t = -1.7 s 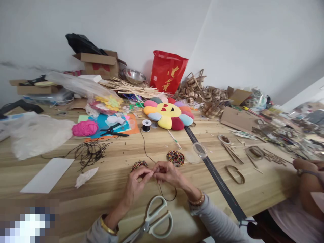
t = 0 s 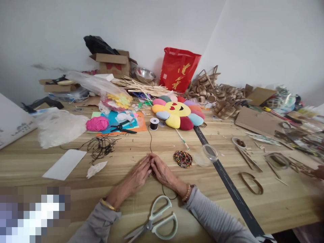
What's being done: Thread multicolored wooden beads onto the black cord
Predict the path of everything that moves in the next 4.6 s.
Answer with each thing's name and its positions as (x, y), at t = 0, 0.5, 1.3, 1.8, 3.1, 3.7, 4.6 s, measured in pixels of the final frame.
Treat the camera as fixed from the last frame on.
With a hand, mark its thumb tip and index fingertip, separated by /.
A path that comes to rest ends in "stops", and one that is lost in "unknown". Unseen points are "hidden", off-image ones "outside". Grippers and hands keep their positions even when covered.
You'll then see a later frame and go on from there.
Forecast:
black cord: (163, 188) (163, 189) (163, 179) (165, 183) (165, 181) (165, 180) (166, 184)
left hand: (151, 170)/(156, 160) (150, 174)/(155, 163) (146, 160)/(150, 158) (154, 166)/(154, 167) (159, 167)/(159, 169) (158, 166)/(159, 168) (149, 165)/(147, 163)
right hand: (152, 165)/(150, 165) (152, 168)/(149, 169) (159, 158)/(158, 161) (158, 164)/(158, 167) (162, 160)/(161, 162) (161, 161)/(161, 163) (158, 164)/(156, 167)

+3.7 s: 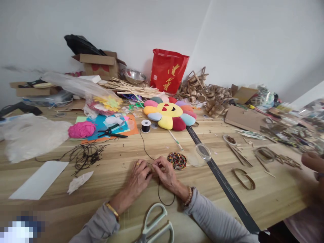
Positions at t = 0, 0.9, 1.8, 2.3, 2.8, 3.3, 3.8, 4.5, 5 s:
black cord: (159, 186) (159, 191) (159, 195) (159, 195) (159, 195) (159, 195) (159, 195) (161, 198) (161, 195)
left hand: (151, 171)/(152, 173) (141, 171)/(139, 169) (142, 174)/(139, 170) (141, 174)/(139, 171) (141, 173)/(139, 170) (142, 174)/(140, 172) (142, 176)/(139, 178) stops
right hand: (154, 165)/(154, 167) (150, 170)/(148, 172) (149, 175)/(148, 178) (148, 175)/(148, 178) (148, 175)/(148, 178) (147, 175)/(147, 177) (146, 177)/(146, 177) (146, 185)/(150, 179) (145, 176)/(143, 176)

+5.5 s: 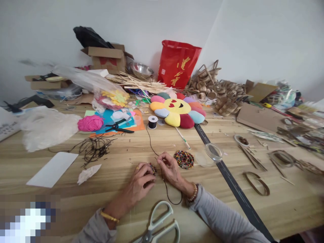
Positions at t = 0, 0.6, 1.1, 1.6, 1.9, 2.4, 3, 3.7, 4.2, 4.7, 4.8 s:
black cord: (166, 187) (166, 187) (166, 188) (166, 188) (166, 188) (167, 189) (167, 190) (166, 190) (167, 194) (169, 199) (169, 199)
left hand: (154, 181)/(158, 182) (153, 176)/(156, 179) (145, 185)/(144, 187) (146, 181)/(147, 184) (144, 182)/(144, 184) (132, 185)/(130, 184) (136, 181)/(135, 181) (132, 180)/(135, 183) (141, 177)/(140, 177) (145, 175)/(142, 173) (145, 176)/(142, 174)
right hand: (159, 160)/(159, 163) (157, 162)/(157, 165) (156, 163)/(157, 166) (155, 164)/(154, 166) (155, 165)/(154, 167) (154, 164)/(155, 167) (153, 165)/(154, 163) (154, 165)/(153, 166) (154, 169)/(152, 172) (151, 176)/(150, 179) (151, 177)/(149, 179)

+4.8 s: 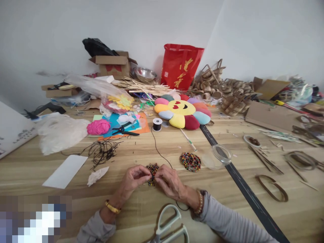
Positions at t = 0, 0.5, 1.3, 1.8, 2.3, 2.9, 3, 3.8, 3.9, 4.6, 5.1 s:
black cord: (176, 202) (176, 201) (176, 201) (176, 202) (176, 201) (176, 202) (176, 202) (177, 202) (177, 202) (178, 203) (169, 200)
left hand: (151, 178)/(149, 176) (152, 179)/(150, 177) (153, 179)/(150, 177) (153, 179)/(149, 177) (153, 178)/(150, 177) (154, 180)/(150, 177) (154, 180)/(151, 178) (155, 180)/(152, 182) (155, 180)/(152, 183) (153, 180)/(151, 184) (150, 175)/(148, 179)
right hand: (157, 179)/(156, 182) (158, 178)/(156, 181) (158, 178)/(157, 181) (157, 178)/(156, 181) (157, 179)/(156, 181) (157, 179)/(156, 181) (157, 179)/(156, 181) (156, 182)/(156, 183) (156, 182)/(154, 183) (155, 182)/(157, 183) (157, 190)/(162, 186)

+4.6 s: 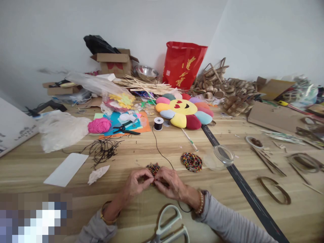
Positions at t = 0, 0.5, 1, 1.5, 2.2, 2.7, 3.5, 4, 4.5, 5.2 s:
black cord: (179, 203) (170, 200) (165, 197) (165, 197) (166, 198) (166, 198) (169, 199) (169, 198) (170, 200) (156, 192)
left hand: (154, 179)/(152, 184) (151, 175)/(148, 179) (152, 176)/(150, 180) (149, 178)/(149, 181) (144, 180)/(146, 184) (147, 177)/(148, 179) (150, 179)/(150, 179) (150, 180)/(150, 179) (153, 182)/(149, 183) (152, 180)/(147, 182)
right hand: (156, 182)/(157, 183) (158, 190)/(163, 187) (156, 179)/(155, 180) (157, 176)/(157, 178) (157, 174)/(155, 175) (158, 177)/(157, 179) (157, 180)/(156, 182) (157, 181)/(156, 183) (155, 183)/(153, 182) (155, 199)/(161, 192)

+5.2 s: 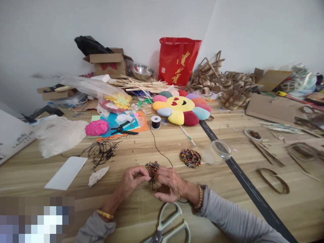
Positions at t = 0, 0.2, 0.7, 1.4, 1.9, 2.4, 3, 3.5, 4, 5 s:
black cord: (155, 190) (165, 196) (163, 198) (169, 195) (178, 202) (180, 199) (177, 196) (167, 160) stops
left hand: (150, 178)/(146, 181) (152, 180)/(148, 182) (150, 179)/(148, 180) (151, 182)/(151, 185) (150, 180)/(150, 183) (149, 177)/(150, 181) (146, 173)/(146, 173) (149, 177)/(149, 175) stops
right hand: (155, 197)/(160, 190) (153, 186)/(155, 182) (155, 180)/(154, 181) (157, 174)/(157, 176) (156, 186)/(156, 188) (155, 185)/(154, 188) (157, 175)/(158, 178) (157, 178)/(158, 181) (156, 178)/(157, 181) (155, 180)/(155, 183)

